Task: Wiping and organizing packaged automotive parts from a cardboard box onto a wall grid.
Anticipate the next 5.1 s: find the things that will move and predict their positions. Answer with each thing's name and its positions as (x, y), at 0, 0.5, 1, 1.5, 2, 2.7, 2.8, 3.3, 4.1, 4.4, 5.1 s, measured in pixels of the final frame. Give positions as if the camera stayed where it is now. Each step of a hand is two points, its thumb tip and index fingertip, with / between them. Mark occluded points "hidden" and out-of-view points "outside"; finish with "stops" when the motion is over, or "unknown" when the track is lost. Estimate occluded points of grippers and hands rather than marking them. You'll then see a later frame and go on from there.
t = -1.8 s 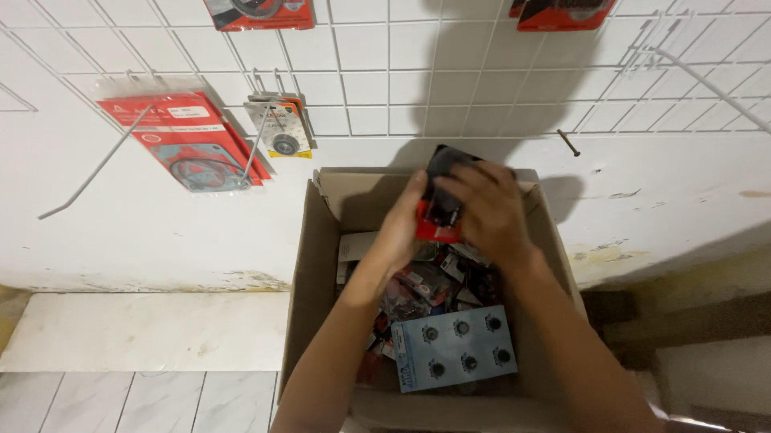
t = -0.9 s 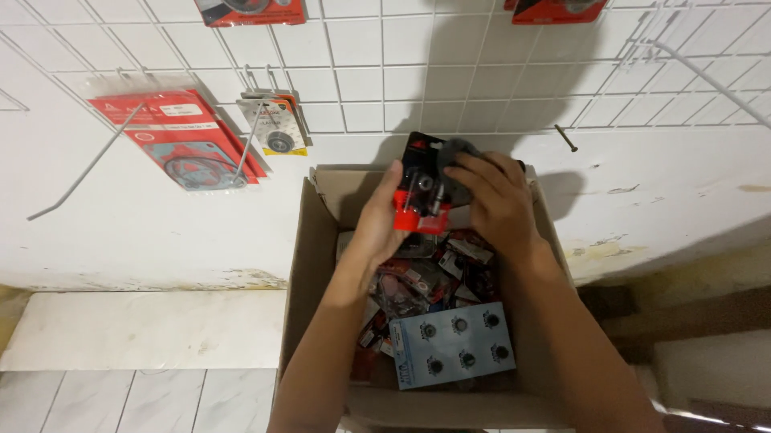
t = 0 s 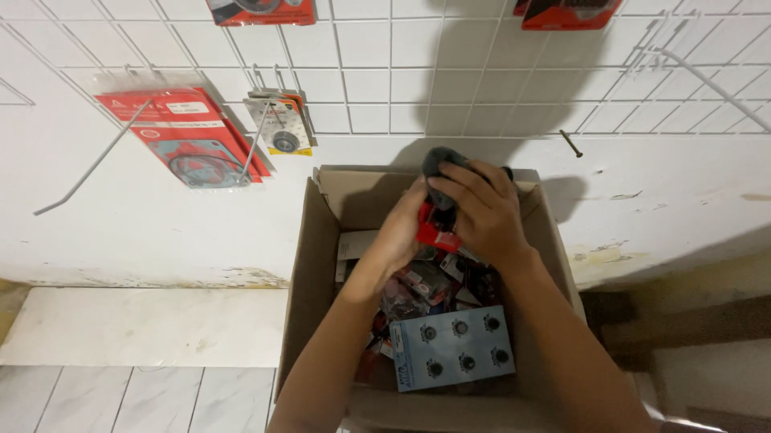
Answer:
black and red blister pack: (442, 214) (429, 190) (440, 216) (434, 193) (445, 213) (422, 176) (425, 182) (446, 207) (389, 166) (406, 167) (410, 173)
dark grey cloth with yellow patch: (443, 171) (463, 168) (444, 172) (469, 160) (454, 167) (427, 186) (436, 182) (457, 161) (414, 213) (410, 215) (445, 180)
left hand: (434, 170)/(434, 158) (407, 159)/(410, 160) (425, 166)/(425, 165) (415, 161)/(414, 155) (433, 161)/(430, 163) (393, 155)/(407, 157) (404, 149)/(410, 155) (427, 164)/(445, 167) (364, 154)/(395, 151) (371, 138)/(410, 156) (385, 158)/(393, 152)
right hand: (468, 184)/(428, 179) (483, 180)/(450, 173) (468, 190)/(428, 180) (494, 176)/(456, 165) (478, 184)/(445, 170) (455, 202)/(420, 197) (464, 193)/(435, 182) (481, 182)/(447, 163) (434, 218)/(408, 216) (435, 223)/(406, 219) (466, 202)/(435, 179)

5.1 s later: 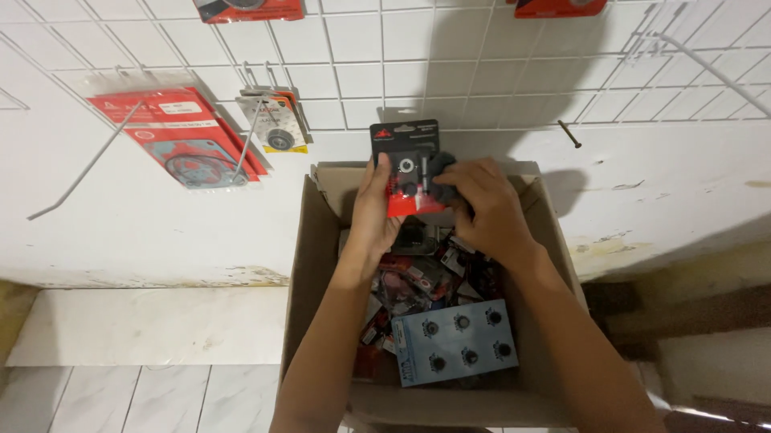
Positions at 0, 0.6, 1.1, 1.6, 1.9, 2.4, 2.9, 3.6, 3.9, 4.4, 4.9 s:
black and red blister pack: (408, 168) (435, 187) (427, 176) (415, 161) (428, 190) (435, 173) (429, 179) (443, 187) (435, 198) (425, 197) (426, 179)
dark grey cloth with yellow patch: (443, 176) (467, 163) (477, 184) (408, 191) (454, 153) (411, 197) (396, 214) (419, 192) (459, 157) (445, 167) (399, 219)
left hand: (382, 154)/(391, 147) (420, 168)/(421, 155) (395, 162)/(408, 156) (386, 154)/(429, 160) (402, 169)/(439, 176) (400, 159)/(425, 184) (394, 166)/(437, 176) (413, 171)/(438, 185) (418, 172)/(447, 181) (409, 161)/(445, 179) (392, 159)/(441, 155)
right hand: (465, 198)/(433, 175) (487, 178)/(459, 160) (467, 162)/(474, 145) (403, 230)/(400, 175) (445, 184)/(444, 146) (408, 229)/(413, 188) (404, 243)/(393, 216) (411, 227)/(413, 189) (453, 179)/(455, 147) (435, 196)/(436, 166) (397, 252)/(388, 225)

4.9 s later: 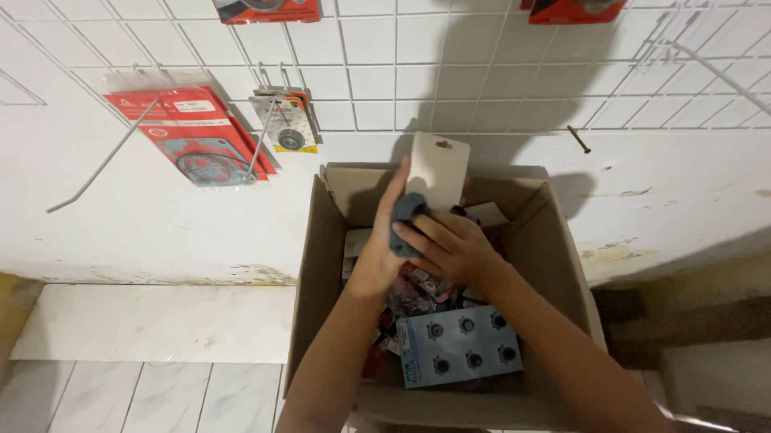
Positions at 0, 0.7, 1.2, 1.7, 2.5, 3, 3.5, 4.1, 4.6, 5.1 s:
black and red blister pack: (435, 183) (456, 186) (443, 190) (438, 218) (380, 165) (409, 181) (494, 171) (748, 213) (744, 196) (687, 169)
dark grey cloth with yellow patch: (408, 223) (433, 199) (404, 228) (449, 175) (423, 214) (453, 300) stops
left hand: (402, 162)/(450, 159) (433, 179)/(445, 173) (422, 178)/(426, 210) (445, 185)/(465, 191) (355, 157)/(356, 137) (404, 159)/(401, 138) (479, 176)/(484, 140) (706, 234)/(725, 168) (700, 203)/(721, 153) (647, 178)/(661, 130)
right hand: (405, 255)/(397, 228) (423, 238)/(422, 211) (403, 254)/(396, 228) (438, 207)/(438, 176) (421, 220)/(422, 209) (447, 180)/(434, 182) (519, 204)/(519, 186) (757, 257)/outside (755, 236)/outside (703, 204)/(770, 155)

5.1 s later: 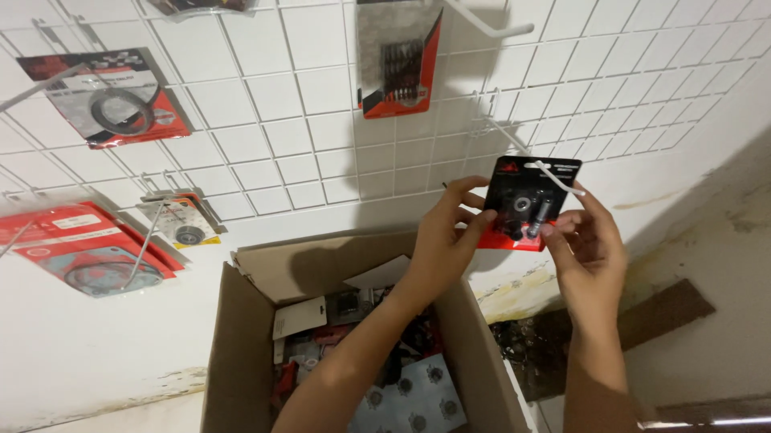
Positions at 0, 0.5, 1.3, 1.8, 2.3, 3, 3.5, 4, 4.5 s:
black and red blister pack: (525, 204) (494, 168) (486, 151) (479, 148) stops
dark grey cloth with yellow patch: (388, 364) (388, 364) (388, 364) (388, 364) (369, 359) (370, 299) (368, 297) (336, 285) (316, 301)
clear parts bag with red label: hidden hidden hidden hidden hidden hidden (353, 343) (332, 274) (332, 280)
left hand: (488, 221)/(485, 182) (466, 177)/(463, 150) (457, 163)/(455, 139) (439, 194)/(439, 184) (325, 306)/(321, 303) (348, 366)/(339, 343) (338, 339)/(324, 307) (322, 251)/(294, 228) (280, 253)/(338, 244)
right hand: (545, 231)/(576, 186) (509, 186)/(524, 171) (503, 172)/(510, 150) (485, 193)/(488, 179) (361, 342)/(365, 320) (394, 301)/(379, 277) (393, 292)/(376, 272) (325, 258)/(349, 232) (338, 301)/(338, 281)

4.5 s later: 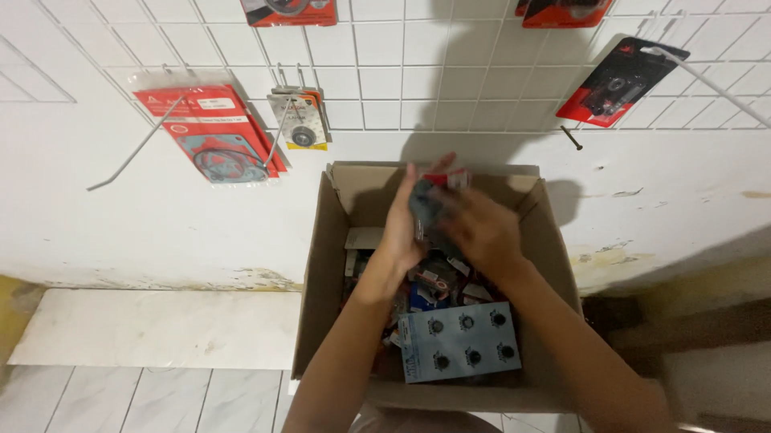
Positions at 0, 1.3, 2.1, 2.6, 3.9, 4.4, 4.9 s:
dark grey cloth with yellow patch: (428, 207) (448, 178) (430, 211) (471, 166) (454, 185) (452, 184) (448, 189)
clear parts bag with red label: (443, 192) (425, 207) (439, 195) (439, 199) (432, 208) (434, 215) (428, 212)
left hand: (403, 155)/(453, 161) (415, 155)/(431, 163) (412, 173)/(434, 188) (421, 163)/(451, 166) (413, 164)/(440, 172) (428, 171)/(441, 181) (416, 164)/(434, 169)
right hand: (436, 218)/(440, 199) (457, 203)/(426, 180) (446, 224)/(418, 227) (496, 180)/(470, 156) (481, 197)/(448, 184) (472, 200)/(443, 187) (469, 203)/(446, 193)

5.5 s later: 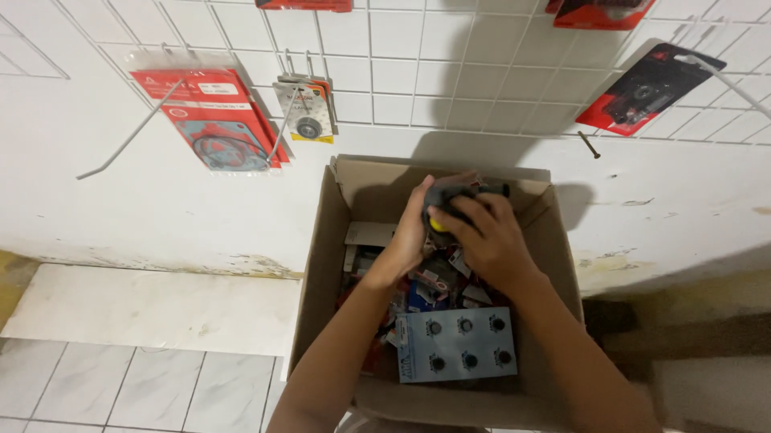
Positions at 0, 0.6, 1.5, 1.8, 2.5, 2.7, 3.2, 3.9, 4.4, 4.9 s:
dark grey cloth with yellow patch: (446, 209) (448, 202) (480, 181) (478, 190) (468, 198) (442, 216) (439, 222) (429, 226) (419, 228) (451, 203)
clear parts bag with red label: (451, 196) (447, 197) (446, 216) (442, 215) (438, 209) (438, 197) (408, 191) (404, 191) (406, 188) (432, 206)
left hand: (427, 167)/(449, 170) (427, 178)/(440, 180) (429, 167)/(442, 179) (419, 163)/(441, 177) (430, 157)/(438, 164) (414, 176)/(447, 193) (367, 155)/(417, 156) (352, 173)/(388, 157) (368, 175)/(385, 151) (412, 167)/(445, 180)
right hand: (467, 219)/(433, 211) (465, 217)/(441, 210) (498, 197)/(467, 177) (493, 207)/(488, 166) (484, 200)/(459, 189) (448, 226)/(434, 227) (465, 226)/(440, 206) (442, 241)/(426, 215) (444, 237)/(417, 218) (474, 207)/(453, 201)

